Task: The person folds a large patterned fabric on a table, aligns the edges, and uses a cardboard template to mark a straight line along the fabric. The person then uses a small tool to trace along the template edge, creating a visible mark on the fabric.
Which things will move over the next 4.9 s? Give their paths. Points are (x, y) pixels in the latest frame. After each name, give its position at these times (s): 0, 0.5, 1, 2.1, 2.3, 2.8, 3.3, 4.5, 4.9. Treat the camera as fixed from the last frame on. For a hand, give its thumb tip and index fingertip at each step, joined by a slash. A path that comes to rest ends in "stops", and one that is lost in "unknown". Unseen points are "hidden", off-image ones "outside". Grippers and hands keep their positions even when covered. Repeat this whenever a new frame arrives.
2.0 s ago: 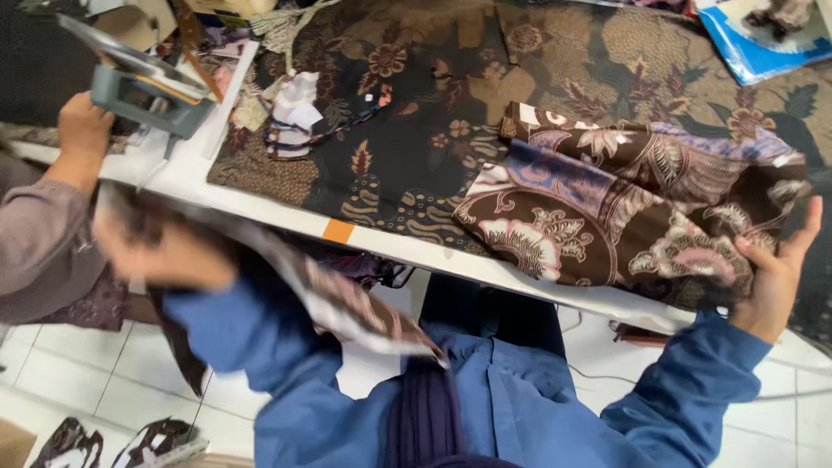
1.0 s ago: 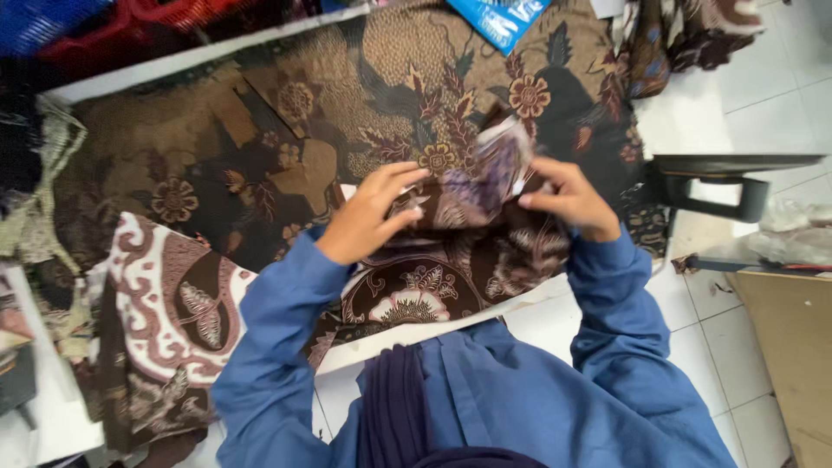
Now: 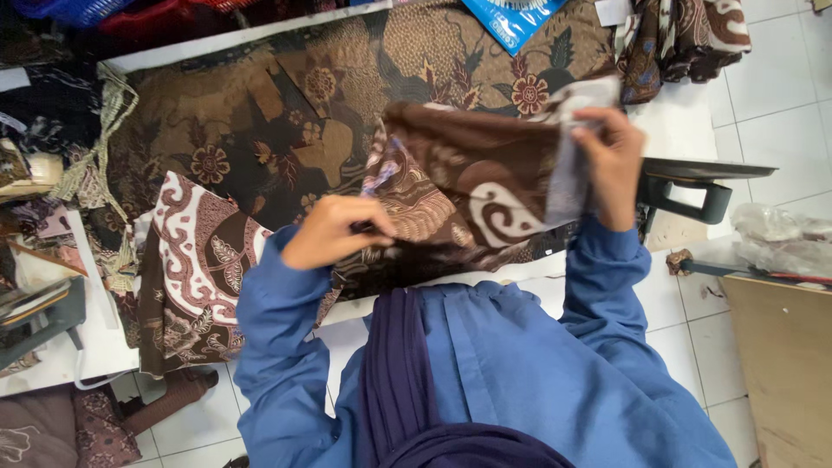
large brown batik fabric panel: (474, 185) (469, 201) (364, 69) (396, 120) (396, 129) (391, 127) (381, 140) (362, 150) (362, 139)
small brown and white batik piece: (202, 276) (202, 276) (202, 276) (202, 276) (143, 302) (185, 290) stops
left hand: (385, 245)/(384, 234) (74, 328)/(81, 329) (56, 147)/(46, 147) (256, 250)/(236, 235) (177, 303)/(145, 292) (242, 218)/(226, 232) (219, 235)/(192, 245) (507, 178)/(499, 157) (537, 187)/(537, 188)
right hand: (576, 134)/(578, 117) (703, 146)/(702, 133) outside (549, 161)/(553, 142) (561, 167)/(567, 146) (574, 171)/(589, 149) (580, 176)/(594, 167) (567, 169)/(574, 180) (548, 175)/(555, 179)

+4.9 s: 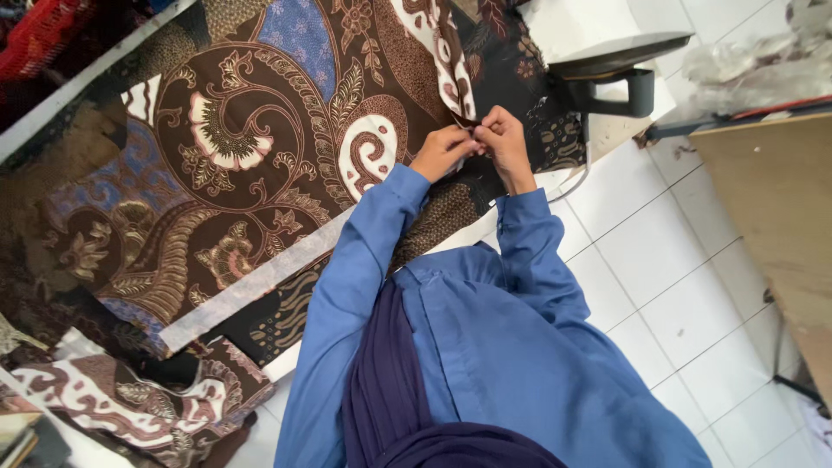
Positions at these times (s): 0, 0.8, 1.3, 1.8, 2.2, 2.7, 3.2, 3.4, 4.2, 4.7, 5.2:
large brown batik fabric panel: (266, 162) (280, 158) (277, 160) (277, 161) (295, 151) (309, 144) (307, 146) (307, 144) (309, 146) (303, 145) (301, 146)
left hand: (470, 142)/(471, 141) (382, 98)/(397, 109) (423, 159)/(402, 123) (370, 126)/(366, 126) (409, 194)/(405, 196) (412, 225)/(382, 208) (281, 284)/(274, 267) (272, 278)/(268, 277) (241, 277)/(218, 282) (200, 323)/(163, 373) (114, 279)/(85, 288)
right hand: (476, 126)/(485, 127) (460, 156)/(460, 153) (400, 217)/(409, 189) (397, 220)/(387, 174) (394, 227)/(392, 205) (407, 153)/(396, 162) (418, 163)/(412, 163) (418, 163)/(413, 164) (422, 160)/(415, 162) (421, 160)/(416, 162) (429, 67)/(414, 83)

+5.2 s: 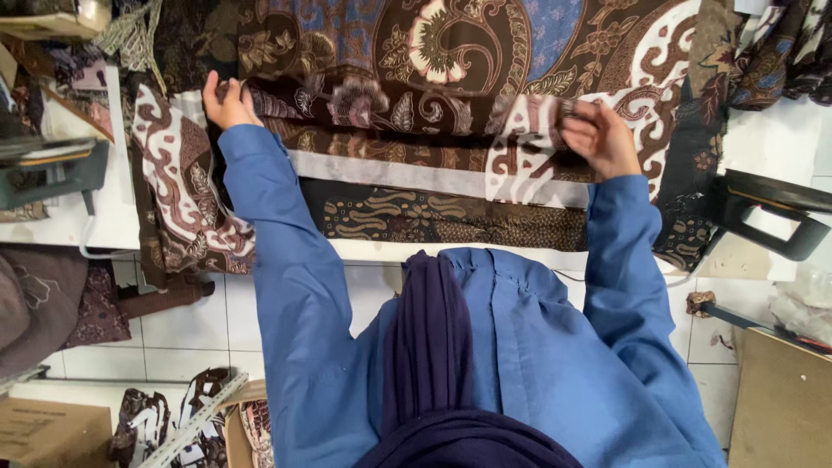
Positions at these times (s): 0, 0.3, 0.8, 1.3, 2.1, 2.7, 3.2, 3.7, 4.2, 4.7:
large brown batik fabric panel: (455, 88) (455, 91) (448, 106) (450, 113) (443, 108) (441, 101) (446, 91) (457, 93) stops
left hand: (232, 74)/(207, 63) (257, 94)/(220, 68) (317, 188)/(312, 167) (333, 104)/(337, 79) (364, 130)/(356, 103) (360, 171)/(356, 163) (376, 105)/(357, 94) (376, 116)/(366, 90) (359, 73)/(343, 52) (454, 165)/(452, 128)
right hand: (605, 107)/(581, 111) (587, 134)/(593, 118) (587, 223)/(593, 199) (638, 137)/(643, 106) (627, 160)/(634, 140) (638, 193)/(629, 190) (615, 142)/(644, 127) (604, 115)/(631, 115) (619, 83)/(636, 61) (501, 149)/(513, 115)

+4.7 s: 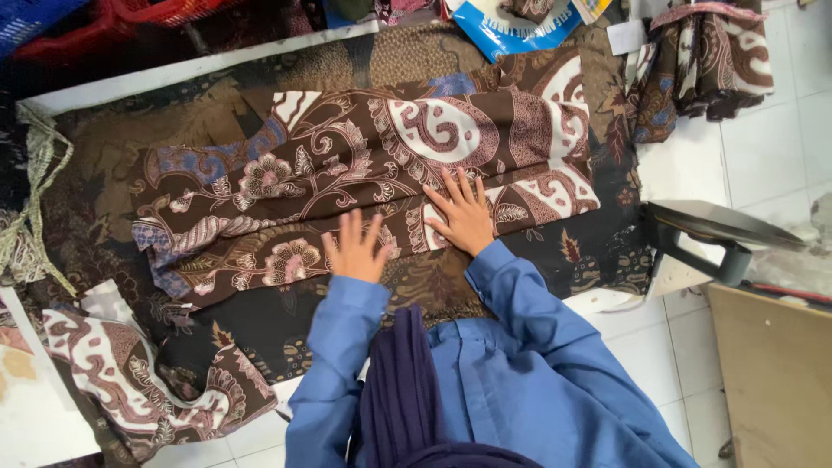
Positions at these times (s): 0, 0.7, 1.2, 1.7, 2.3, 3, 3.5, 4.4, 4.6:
large brown batik fabric panel: (370, 175) (362, 170) (371, 181) (365, 198) stops
small brown and white batik piece: (137, 380) (137, 380) (137, 380) (137, 380) outside (196, 446) outside outside outside
long white strip: (65, 435) (65, 435) (65, 435) (65, 435) (65, 435) (65, 435) (65, 435) (64, 465) outside
left hand: (389, 246)/(376, 215) (240, 264)/(199, 248) (253, 280)/(223, 269) (255, 259)/(225, 249) (195, 426)/(168, 429) (276, 379)/(241, 374) (246, 407)/(213, 408) (189, 419)/(169, 410) (136, 456)/(88, 466)
right hand: (426, 221)/(426, 188) (425, 216)/(424, 181) (630, 142)/(644, 134) (597, 126)/(606, 131) (418, 148)/(418, 148) (155, 364)/(161, 363) (161, 372)/(150, 379) (71, 395)/(66, 399) (115, 395)/(105, 405)

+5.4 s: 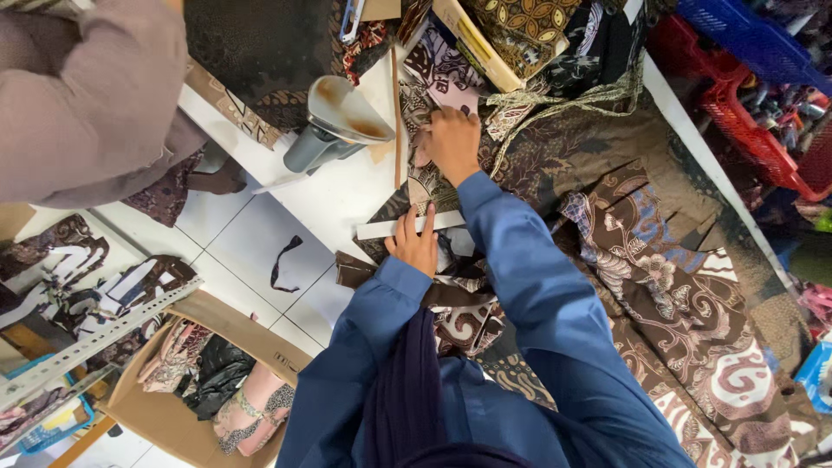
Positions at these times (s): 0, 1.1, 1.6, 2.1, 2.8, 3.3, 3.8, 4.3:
small brown and white batik piece: (449, 302) (504, 278) (491, 264) (514, 270) (398, 311) (447, 310) (581, 366) hidden
long white strip: (410, 225) (489, 212) (489, 212) (489, 212) (489, 212) (489, 212) hidden hidden
blue plastic packet: (818, 371) (818, 371) (818, 371) (818, 371) (818, 371) (818, 371) (818, 371) (788, 359)
left hand: (436, 237)/(432, 206) (506, 319)/(512, 265) (499, 301)/(516, 253) (467, 253)/(479, 245) (395, 250)/(374, 225) (437, 260)/(422, 225) (661, 408)/(709, 407) (789, 359)/(791, 329)
right hand: (424, 129)/(435, 120) (604, 292)/(619, 281) (573, 283)/(584, 277) (581, 283)/(590, 279) (463, 355)/(462, 349) (531, 319)/(536, 305) (634, 449)/(633, 444) outside

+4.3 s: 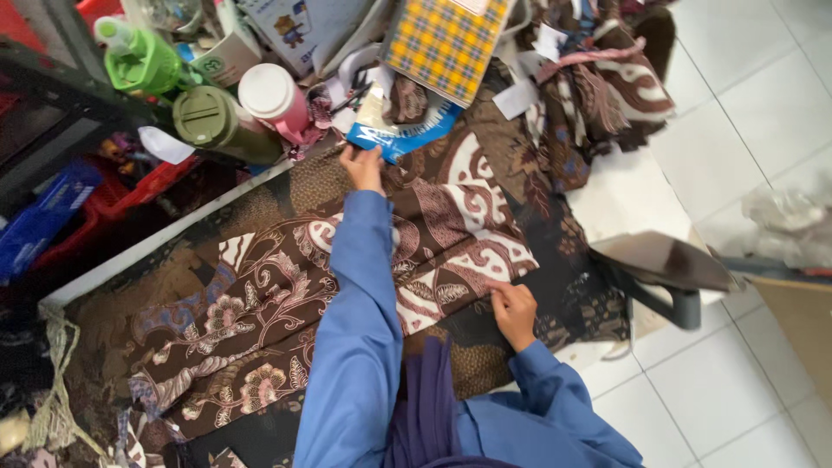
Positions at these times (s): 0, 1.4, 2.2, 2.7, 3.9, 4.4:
blue plastic packet: (397, 124) (417, 112) (398, 89) (382, 118) (353, 155) (353, 155)
yellow plaid notebook: (445, 39) (457, 28) outside (443, 30) (430, 86) (448, 99)
small rolled batik bundle: (408, 99) (408, 99) (408, 99) (401, 79) (420, 96) (420, 96)
dark clothes iron: (657, 273) (657, 273) (657, 273) (657, 273) (657, 273) (671, 309)
left hand: (378, 144)/(351, 141) (415, 150)/(390, 121) (372, 119)/(342, 99) (389, 82)/(378, 65) (469, 152)/(463, 110) (520, 236)/(544, 228)
right hand: (493, 286)/(488, 280) (425, 112)/(437, 47) (453, 40)/(455, 11) (447, 91)/(450, 42) (567, 368)/(582, 361) (624, 338)/(634, 336)

